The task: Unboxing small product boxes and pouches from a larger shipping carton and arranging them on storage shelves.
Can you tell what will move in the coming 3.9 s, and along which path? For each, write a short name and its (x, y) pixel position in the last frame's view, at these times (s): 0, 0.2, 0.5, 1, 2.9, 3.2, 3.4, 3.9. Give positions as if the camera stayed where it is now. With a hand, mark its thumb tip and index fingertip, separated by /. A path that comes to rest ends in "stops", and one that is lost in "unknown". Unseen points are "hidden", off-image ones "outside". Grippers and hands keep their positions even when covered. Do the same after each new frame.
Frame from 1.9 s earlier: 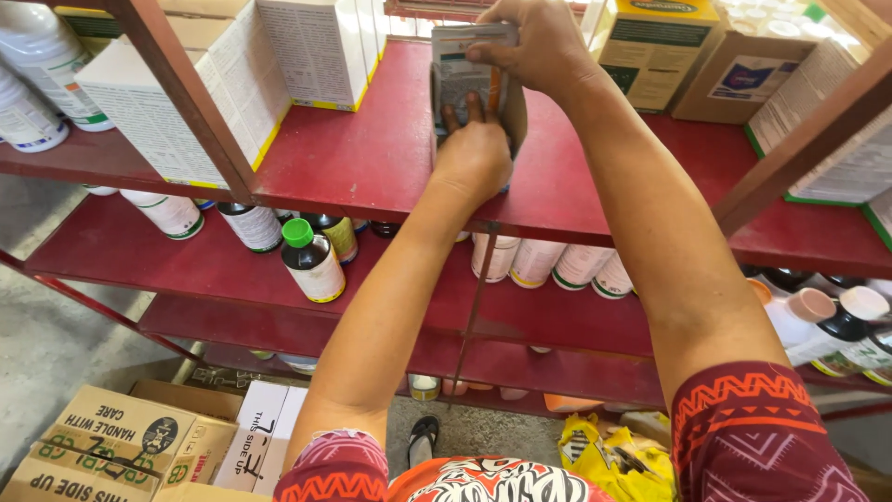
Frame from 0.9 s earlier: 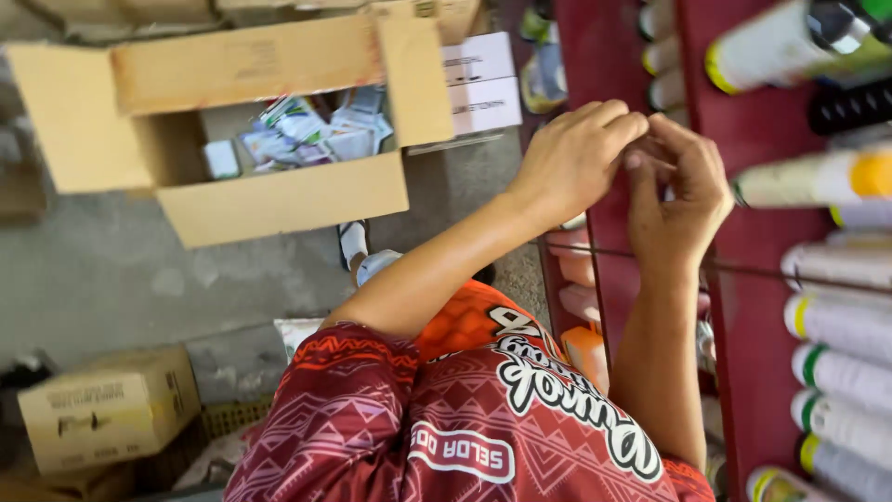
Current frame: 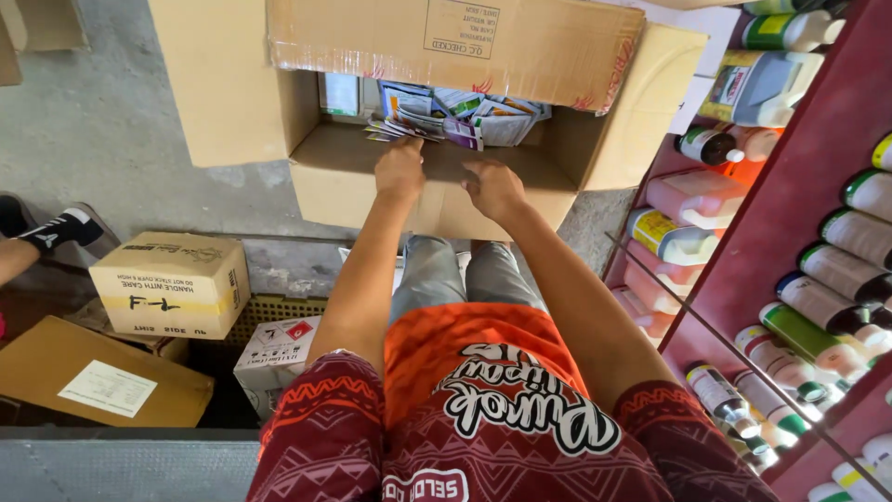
white and orange pouch: hidden hidden hidden (489, 140) outside outside outside outside
left hand: (419, 159)/(423, 143) (423, 144)/(428, 133) (426, 133)/(428, 134) (486, 207)/(491, 198) outside unknown
right hand: (464, 183)/(465, 161) (452, 167)/(452, 142) (449, 160)/(448, 130) (520, 136)/(499, 130) outside unknown

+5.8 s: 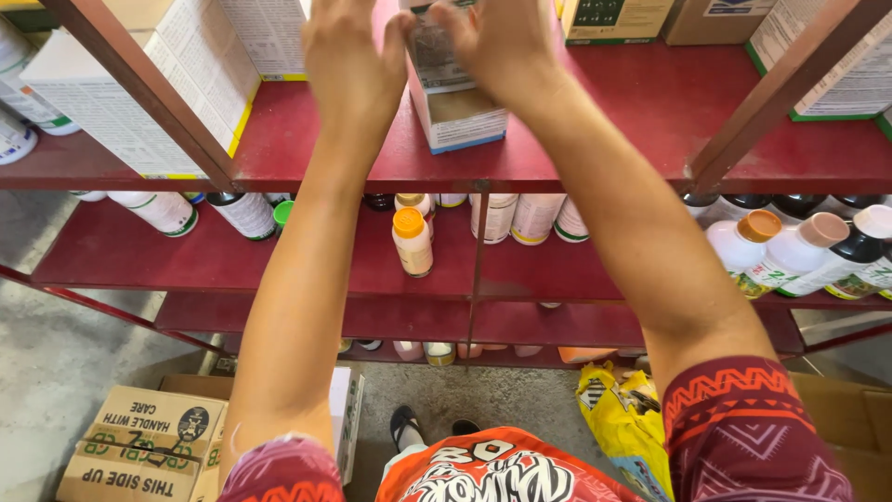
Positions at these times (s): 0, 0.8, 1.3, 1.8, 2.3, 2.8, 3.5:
left hand: (403, 20)/outside outside outside outside outside outside outside

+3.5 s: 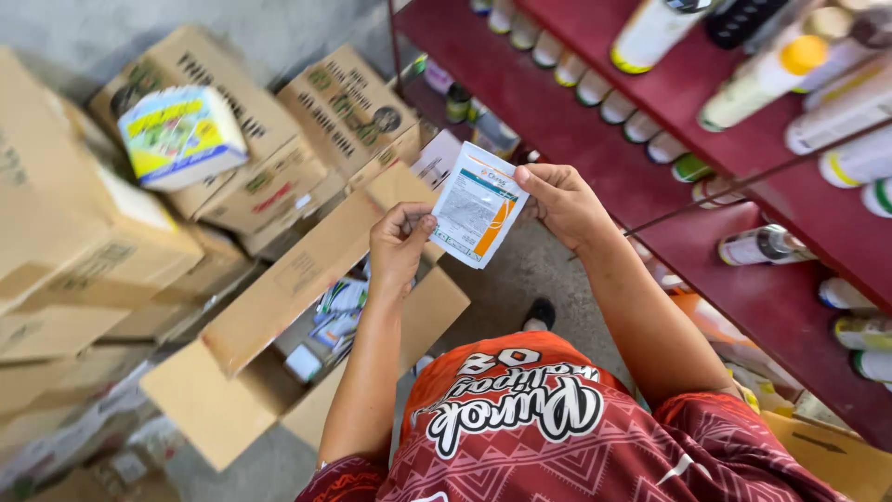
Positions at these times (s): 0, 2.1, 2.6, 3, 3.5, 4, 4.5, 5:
white and orange pouch: (478, 204) outside outside outside hidden hidden hidden hidden
left hand: (433, 218)/(432, 210) outside outside outside (702, 113)/(719, 72) (396, 298)/(387, 279) (339, 355)/(338, 346) (334, 345)/(331, 333)

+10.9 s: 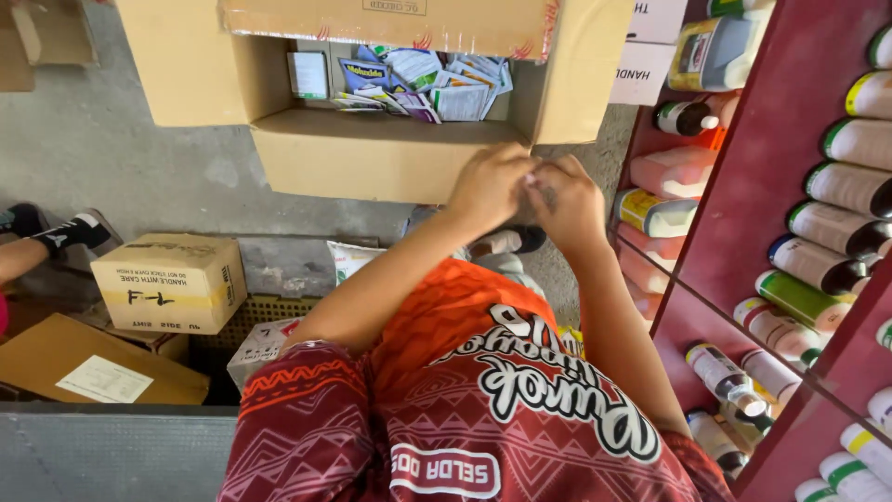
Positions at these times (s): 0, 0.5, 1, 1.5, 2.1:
white and orange pouch: (460, 103) (460, 103) (462, 106) (485, 133) (558, 151)
left hand: (524, 181)/(539, 166) (436, 121)/(439, 107) (451, 109)/(443, 98) (433, 148)/(454, 131) (528, 78)/(548, 17)
right hand: (529, 188)/(535, 178) (469, 136)/(472, 111) (459, 134)/(458, 109) (551, 95)/(508, 108) (583, 186)/(595, 141)

